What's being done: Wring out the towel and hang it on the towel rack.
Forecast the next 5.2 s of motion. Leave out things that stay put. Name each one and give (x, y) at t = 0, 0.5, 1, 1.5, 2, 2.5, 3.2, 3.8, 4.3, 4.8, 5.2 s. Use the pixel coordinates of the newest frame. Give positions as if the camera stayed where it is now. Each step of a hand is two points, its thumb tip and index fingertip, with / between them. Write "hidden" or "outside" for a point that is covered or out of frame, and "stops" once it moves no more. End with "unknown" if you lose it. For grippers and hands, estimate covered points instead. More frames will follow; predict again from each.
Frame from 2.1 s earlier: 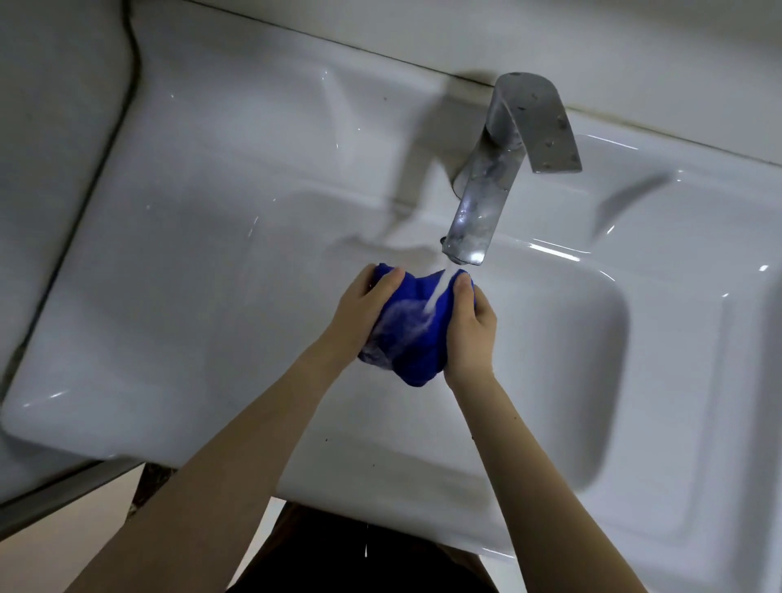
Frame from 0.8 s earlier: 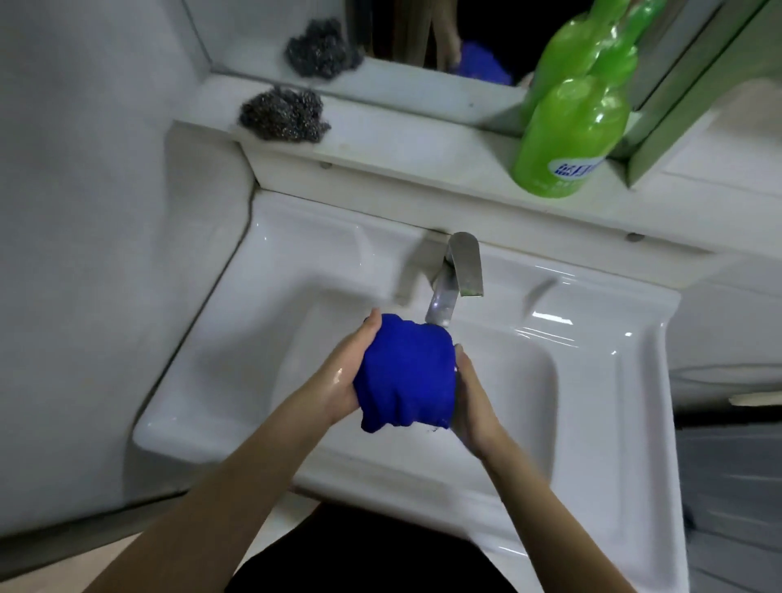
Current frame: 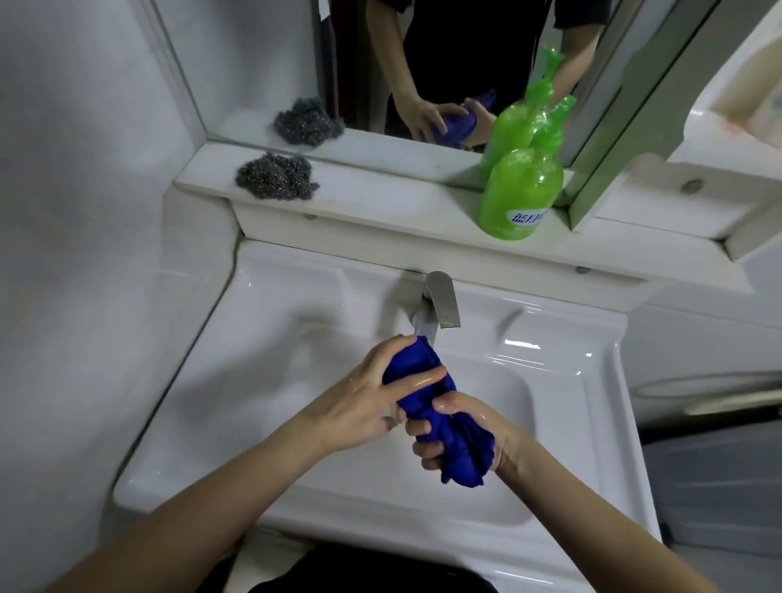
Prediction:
blue towel: (437, 410) (414, 419) (406, 414) (400, 421) (414, 409) (411, 423) (396, 443) (396, 434) (388, 423) stops
left hand: (396, 411)/(440, 368) (366, 400)/(389, 389) (375, 430)/(381, 419) (398, 455)/(395, 441) (374, 424)/(400, 372) (374, 414)/(383, 400) (389, 480)/(382, 470) (362, 438)/(372, 400) (413, 399)/(390, 385) (368, 389)/(376, 383) (385, 401)/(396, 383)
right hand: (424, 410)/(400, 419) (400, 453)/(409, 435) (415, 421)/(414, 401) (416, 414)/(418, 403) (406, 442)/(407, 435) (407, 451)/(408, 431) (405, 454)/(409, 431) (390, 465)/(409, 455) (401, 428)/(405, 412) (433, 420)/(430, 415) (405, 408)/(398, 413)

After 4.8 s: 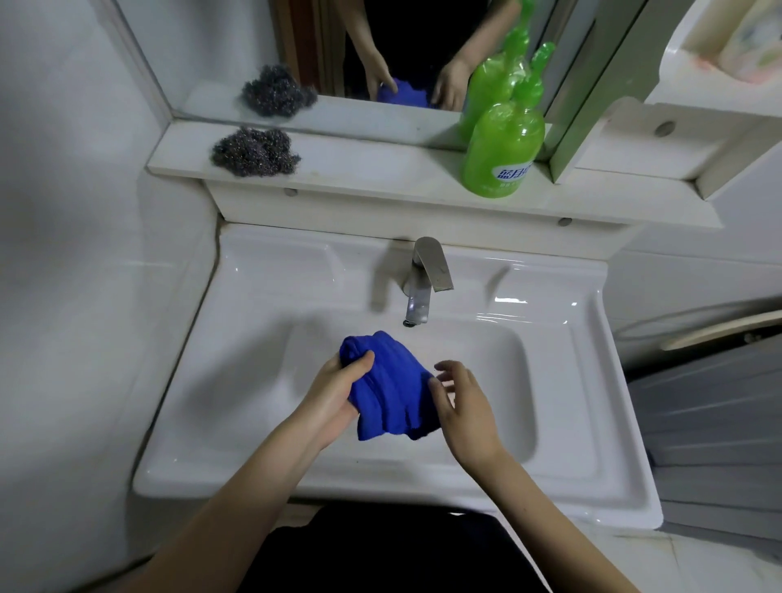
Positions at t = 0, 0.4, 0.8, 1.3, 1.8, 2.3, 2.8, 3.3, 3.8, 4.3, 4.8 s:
blue towel: (391, 386) (394, 383) (426, 383) (453, 386) (486, 355) (451, 421) outside outside outside outside outside
left hand: (373, 356)/(379, 350) (390, 365)/(399, 348) (398, 361)/(405, 336) (440, 362)/(450, 347) (418, 319)/(421, 318) (426, 385)/(424, 385) (373, 482)/(390, 487) outside outside outside (718, 537)/(746, 552)
right hand: (437, 378)/(433, 373) (411, 369)/(405, 374) (464, 336)/(462, 348) (477, 341)/(486, 356) (516, 330)/(539, 349) (521, 379)/(537, 406) outside outside outside outside outside

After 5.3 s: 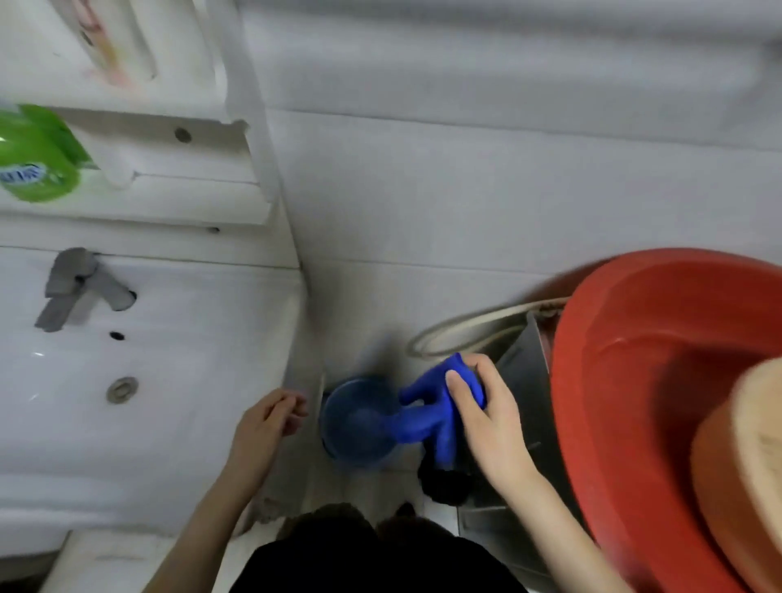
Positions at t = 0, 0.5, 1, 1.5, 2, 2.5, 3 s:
blue towel: (437, 406) (460, 275) (576, 45) outside (530, 49) outside outside
left hand: (289, 400)/(307, 403) (444, 210)/(458, 189) outside/(375, 9) outside outside outside outside
right hand: (450, 377)/(446, 379) (485, 126)/(479, 161) outside outside outside outside outside

